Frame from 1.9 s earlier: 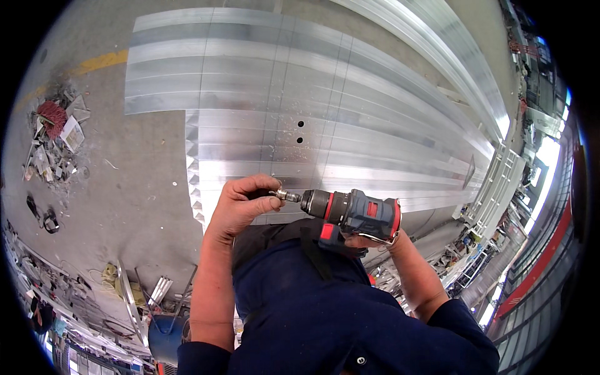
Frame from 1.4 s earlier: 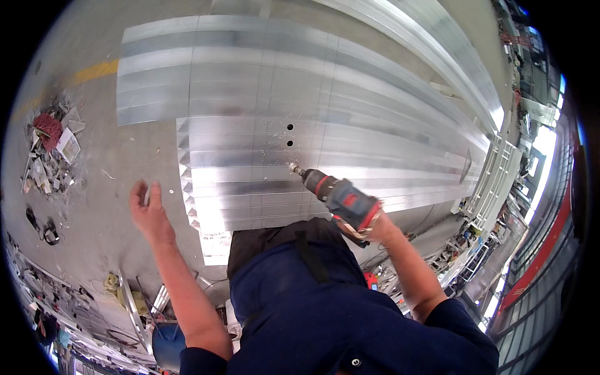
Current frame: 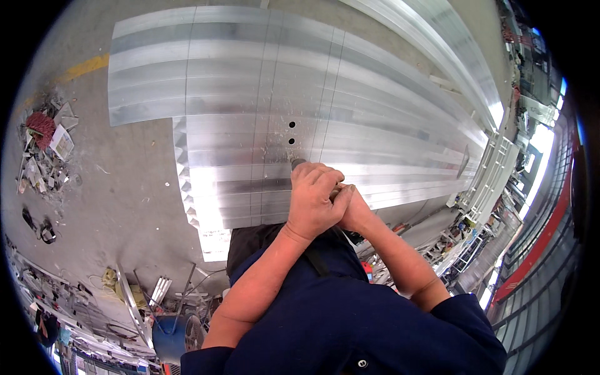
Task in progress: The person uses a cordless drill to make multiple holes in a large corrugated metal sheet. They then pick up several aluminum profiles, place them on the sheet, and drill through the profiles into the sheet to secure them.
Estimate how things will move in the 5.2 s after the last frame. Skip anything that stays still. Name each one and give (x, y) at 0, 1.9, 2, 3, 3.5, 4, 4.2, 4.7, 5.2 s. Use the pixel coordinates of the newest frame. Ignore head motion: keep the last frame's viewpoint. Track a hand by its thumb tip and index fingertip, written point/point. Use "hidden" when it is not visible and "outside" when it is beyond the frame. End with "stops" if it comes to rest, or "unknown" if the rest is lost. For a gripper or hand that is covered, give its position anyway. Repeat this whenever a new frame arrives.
blue and red cordless drill: (321, 187) (319, 185) (319, 185) (319, 189) (320, 191) (345, 218) (351, 225) (355, 226) (349, 226)
left hand: (346, 188)/(340, 181) (337, 184)/(328, 181) (337, 184)/(328, 180) (331, 186)/(324, 183) (343, 197)/(338, 192) (287, 183)/(276, 169) (287, 188)/(280, 168) (281, 201)/(273, 179) (257, 203)/(252, 187)
right hand: (322, 208)/(319, 201) (316, 202)/(322, 192) (316, 202)/(320, 192) (311, 202)/(313, 195) (317, 213)/(318, 207) (334, 233)/(334, 223) (338, 240)/(337, 232) (340, 246)/(337, 233) (340, 247)/(338, 233)

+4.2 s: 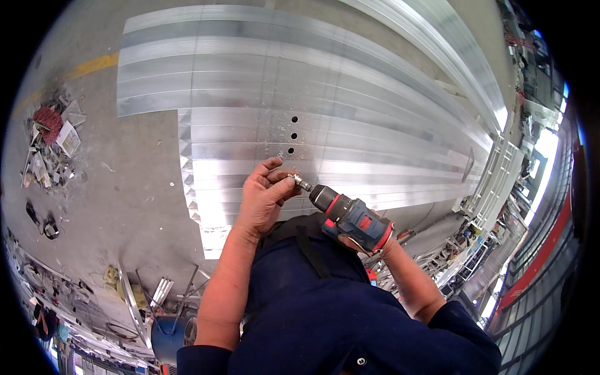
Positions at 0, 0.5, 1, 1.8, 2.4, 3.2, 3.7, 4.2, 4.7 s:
blue and red cordless drill: (354, 221) (358, 222) (352, 222) (320, 207) (320, 202) stops
left hand: (289, 179)/(282, 161) (282, 192)/(275, 170) (258, 194)/(253, 177) (347, 228)/(341, 203) (340, 203)/(337, 200) (337, 197)/(331, 195) (330, 191)/(324, 193) (330, 192)/(325, 194) (332, 196)/(328, 196)
right hand: (341, 236)/(340, 227) (343, 243)/(339, 228) (342, 243)/(341, 228) (319, 222)/(318, 205) (317, 218)/(317, 210) (318, 214)/(319, 206) (319, 210)/(328, 201) stops

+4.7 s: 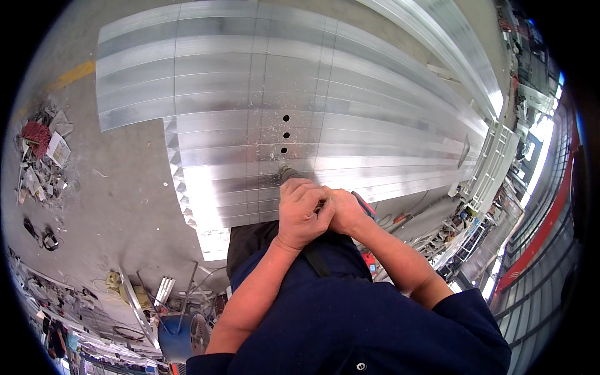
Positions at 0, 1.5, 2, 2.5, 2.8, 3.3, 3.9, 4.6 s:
blue and red cordless drill: (316, 200) (334, 229) (352, 243) (359, 239) (352, 236) (258, 253) (224, 224) (237, 242)
left hand: (328, 198)/(324, 199) (289, 210)/(275, 194) (266, 220)/(256, 197) (270, 249)/(271, 237) (267, 267)/(265, 258) (246, 265)/(249, 264) (272, 262)/(272, 260) (239, 269)/(239, 265)
right hand: (315, 210)/(322, 200) (331, 246)/(330, 225) (338, 261)/(336, 246) (340, 259)/(335, 244) (340, 252)/(338, 247) (272, 268)/(264, 256) (233, 237)/(234, 226) (253, 257)/(239, 249)

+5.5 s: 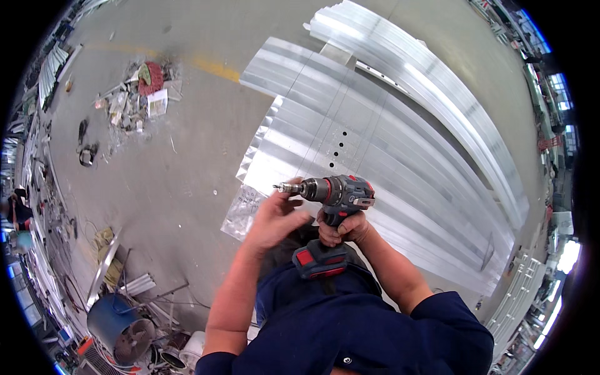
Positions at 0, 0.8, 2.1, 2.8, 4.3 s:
blue and red cordless drill: (341, 199) (280, 200) (297, 206) (304, 159) (345, 210)
left hand: (306, 209)/(301, 178) (302, 168)/(288, 159) (323, 182)/(318, 173) (276, 134)/(271, 132) (335, 183)/(345, 195)
right hand: (341, 231)/(323, 223) (331, 170)/(316, 158) (364, 194)/(361, 182) (338, 188)/(322, 199) (345, 227)/(348, 210)

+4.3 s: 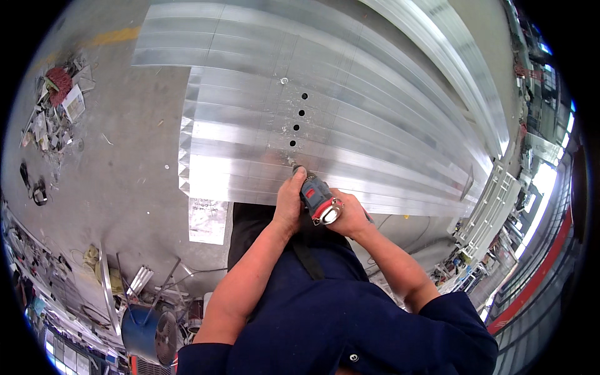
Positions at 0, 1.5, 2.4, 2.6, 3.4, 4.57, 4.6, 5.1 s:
left hand: (300, 169)/(314, 180) (340, 200)/(339, 193) (334, 193)/(331, 185) (333, 194)/(329, 186) (336, 192)/(332, 185) (335, 196)/(332, 189) (334, 197)/(331, 190) (327, 190)/(324, 182)
right hand: (320, 215)/(321, 192) (321, 211)/(318, 198) (319, 207)/(322, 196) (318, 206)/(322, 195) (321, 206)/(322, 195) (320, 206)/(321, 196) (320, 206)/(322, 196) (317, 202)/(323, 192)

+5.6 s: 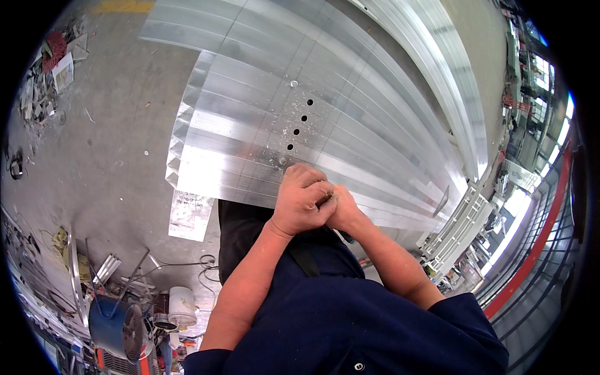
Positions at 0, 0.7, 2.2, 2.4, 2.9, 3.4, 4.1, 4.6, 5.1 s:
blue and red cordless drill: (312, 192) (309, 197) (312, 198) (309, 202) (304, 213) stops
left hand: (330, 197)/(329, 191) (326, 205)/(325, 199) (335, 213)/(334, 207) (338, 219)/(336, 213) (325, 229)/(326, 222) (325, 223)/(326, 217) (322, 220)/(320, 215) (322, 218)/(320, 214) (321, 216)/(312, 213)
right hand: (311, 207)/(310, 200) (307, 212)/(308, 203) (314, 220)/(311, 208) (313, 223)/(308, 210) (308, 232)/(305, 217) (307, 229)/(303, 218) (305, 229)/(304, 219) (306, 228)/(305, 220) (309, 222)/(319, 207)

